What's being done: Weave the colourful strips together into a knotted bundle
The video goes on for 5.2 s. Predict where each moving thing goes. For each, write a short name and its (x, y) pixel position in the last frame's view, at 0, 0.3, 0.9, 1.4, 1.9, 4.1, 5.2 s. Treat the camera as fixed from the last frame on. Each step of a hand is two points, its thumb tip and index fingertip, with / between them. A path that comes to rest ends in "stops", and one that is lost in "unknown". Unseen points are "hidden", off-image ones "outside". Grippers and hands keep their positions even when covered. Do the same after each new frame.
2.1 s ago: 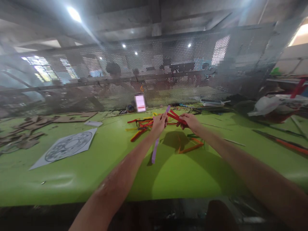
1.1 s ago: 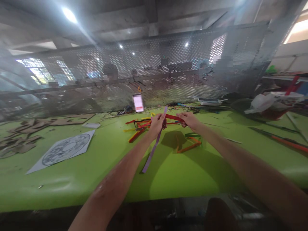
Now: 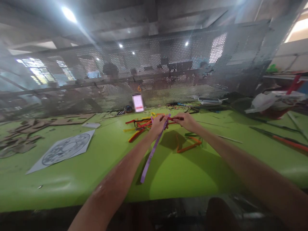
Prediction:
purple strip: (156, 146) (156, 145) (157, 147) (167, 138) (173, 143) (165, 129) (170, 122)
red strip: (174, 119) (175, 119) (170, 124) (167, 132) (173, 124) (175, 120) (175, 119)
left hand: (168, 115)/(168, 120) (170, 115)/(169, 118) (166, 114)/(166, 115) (156, 110)/(154, 109) (171, 123)/(168, 116) (170, 118)/(169, 118) (168, 125)/(172, 117)
right hand: (173, 120)/(171, 120) (174, 120)/(172, 122) (174, 126)/(170, 128) (173, 131)/(169, 134) (170, 126)/(171, 129) (173, 123)/(169, 122) (171, 122)/(169, 123)

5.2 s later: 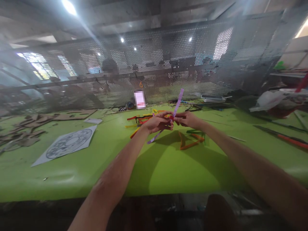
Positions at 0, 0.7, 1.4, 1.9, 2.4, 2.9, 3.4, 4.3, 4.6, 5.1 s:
purple strip: (172, 119) (171, 122) (170, 124) (164, 118) (164, 118) (164, 119) (163, 126) (178, 113) (183, 110) (176, 113)
red strip: (177, 116) (179, 116) (180, 121) (180, 119) (183, 113) (176, 115) (176, 115) hidden hidden hidden
blue strip: (187, 119) (187, 119) (187, 119) (187, 119) (187, 119) (187, 119) (179, 106) (170, 130) (168, 118) (170, 118)
thin wooden stick: (213, 131) hidden hidden hidden (194, 124) (186, 122) (184, 122) (210, 130) stops
left hand: (170, 122)/(174, 115) (173, 118)/(172, 117) (172, 124)/(172, 124) (169, 116)/(167, 117) (167, 118)/(167, 116) (166, 121)/(167, 118) (163, 123)/(167, 117) unknown
right hand: (173, 119)/(171, 120) (175, 119)/(172, 118) (179, 116)/(178, 116) (183, 113)/(182, 113) (189, 111)/(188, 111) (185, 118)/(182, 117) (187, 111)/(183, 110) (176, 125)/(173, 129) (176, 123)/(172, 124) (179, 119)/(176, 120)

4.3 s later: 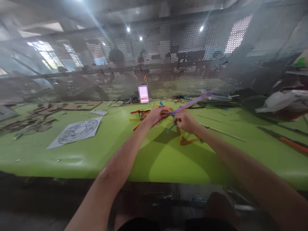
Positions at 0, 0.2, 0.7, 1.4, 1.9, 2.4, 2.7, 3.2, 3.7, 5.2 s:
purple strip: (181, 110) (186, 107) (179, 110) (170, 96) (179, 100) (187, 103) (192, 98) (192, 97) (192, 92) (195, 100)
blue strip: (171, 126) (170, 114) (171, 115) (168, 114) (172, 120) (180, 121) (182, 123) (179, 121) (179, 129) (179, 123)
right hand: (178, 121)/(174, 125) (178, 119)/(174, 121) (181, 116)/(178, 116) (180, 120)/(174, 121) (174, 116)/(174, 110) (175, 111)/(176, 114) (175, 111)/(175, 113) (177, 110)/(178, 114) (180, 107)/(180, 111) (174, 115)/(174, 118)

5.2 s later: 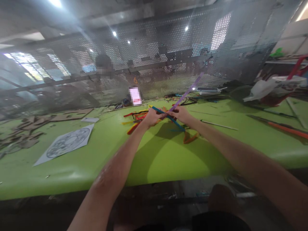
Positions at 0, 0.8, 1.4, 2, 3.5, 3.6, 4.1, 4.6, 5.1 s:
purple strip: (185, 95) (192, 93) (187, 91) (184, 87) (184, 92) (187, 93) (193, 91) (193, 93) (192, 94)
blue strip: (171, 119) (171, 121) (171, 119) (168, 116) (176, 123) stops
right hand: (167, 113)/(168, 115) (168, 114)/(169, 116) (165, 114)/(167, 117) (168, 115)/(167, 116) (169, 113)/(169, 112) (169, 114)/(170, 113) (171, 113)/(172, 111) (171, 113)/(172, 111) (168, 115)/(170, 114)

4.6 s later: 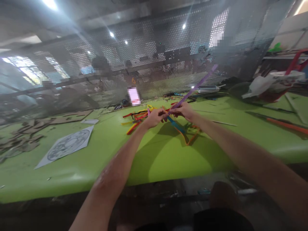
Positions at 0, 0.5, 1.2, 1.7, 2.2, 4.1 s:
purple strip: (192, 91) (190, 92) (189, 95) (195, 92) (194, 90) (162, 92)
blue strip: (176, 125) (176, 123) (176, 123) (173, 122) (174, 124) (195, 100)
thin wooden stick: (207, 120) (207, 120) (207, 120) (205, 118) (204, 119) (182, 115)
left hand: (170, 115)/(168, 118) (170, 115)/(167, 118) (170, 113)/(168, 117) (167, 113)/(166, 115) (169, 113)/(167, 116) (157, 106)/(159, 112)
right hand: (170, 112)/(171, 110) (167, 114)/(170, 113) (168, 112)/(170, 111) (174, 104)/(177, 103) (172, 105)/(175, 104) (192, 92)/(194, 94)

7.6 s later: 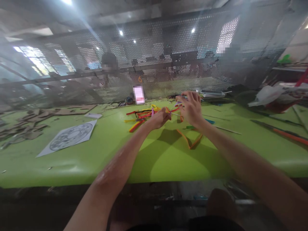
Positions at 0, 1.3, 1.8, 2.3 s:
purple strip: (177, 103) (178, 103) (175, 107) (182, 98)
left hand: (171, 115)/(170, 121) (170, 116)/(168, 120) (171, 122)/(171, 125) (174, 118)/(172, 118)
right hand: (181, 104)/(176, 97) (180, 105)/(184, 100) (169, 117)/(170, 117) (170, 114)/(172, 114)

